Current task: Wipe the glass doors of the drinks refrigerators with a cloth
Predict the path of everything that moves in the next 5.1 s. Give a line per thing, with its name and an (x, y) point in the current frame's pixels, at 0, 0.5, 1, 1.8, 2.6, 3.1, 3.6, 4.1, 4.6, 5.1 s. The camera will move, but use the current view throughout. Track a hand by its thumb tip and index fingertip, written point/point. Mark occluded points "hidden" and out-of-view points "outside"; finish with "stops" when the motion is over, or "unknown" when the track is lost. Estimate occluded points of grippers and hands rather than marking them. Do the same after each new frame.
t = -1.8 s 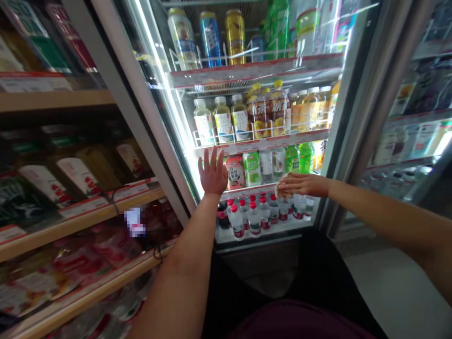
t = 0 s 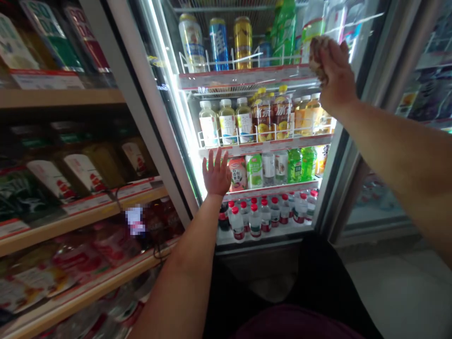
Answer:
beige cleaning cloth: (321, 58) (323, 42) (325, 25) (257, 72) (249, 89) (257, 107) (268, 173) (258, 221) (254, 222) (237, 206)
left hand: (228, 167)/(227, 152) (228, 168)/(228, 152) (228, 168)/(227, 153) (228, 167)/(228, 152) (267, 108)/(261, 82) (259, 124)/(270, 113) (272, 192)/(277, 176) (257, 231)/(265, 224) (252, 234)/(260, 228) (231, 218)/(243, 211)

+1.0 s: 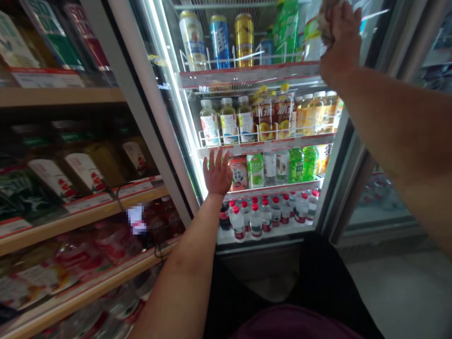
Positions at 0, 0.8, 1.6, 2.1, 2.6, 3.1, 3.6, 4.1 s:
beige cleaning cloth: (329, 21) (259, 69) (250, 87) (258, 105) (269, 172) (259, 221) (254, 222) (237, 206)
left hand: (228, 167)/(228, 152) (229, 166)/(228, 151) (268, 107)/(263, 80) (261, 123)/(272, 112) (273, 191)/(279, 175) (258, 231)/(266, 223) (253, 233)/(261, 227) (232, 217)/(244, 210)
right hand: (320, 41)/(332, 0) (269, 85)/(258, 65) (260, 107)/(256, 72) (306, 100)/(325, 53) (305, 115)/(328, 57) (301, 121)/(330, 60) (295, 115)/(325, 63) (302, 120)/(328, 63)

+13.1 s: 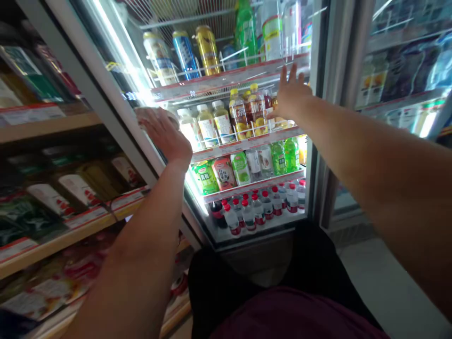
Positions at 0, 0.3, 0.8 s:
beige cleaning cloth: (155, 119) (170, 139) (191, 163)
left hand: (171, 130)/(158, 110) (183, 148)/(174, 131) (202, 174)/(198, 158)

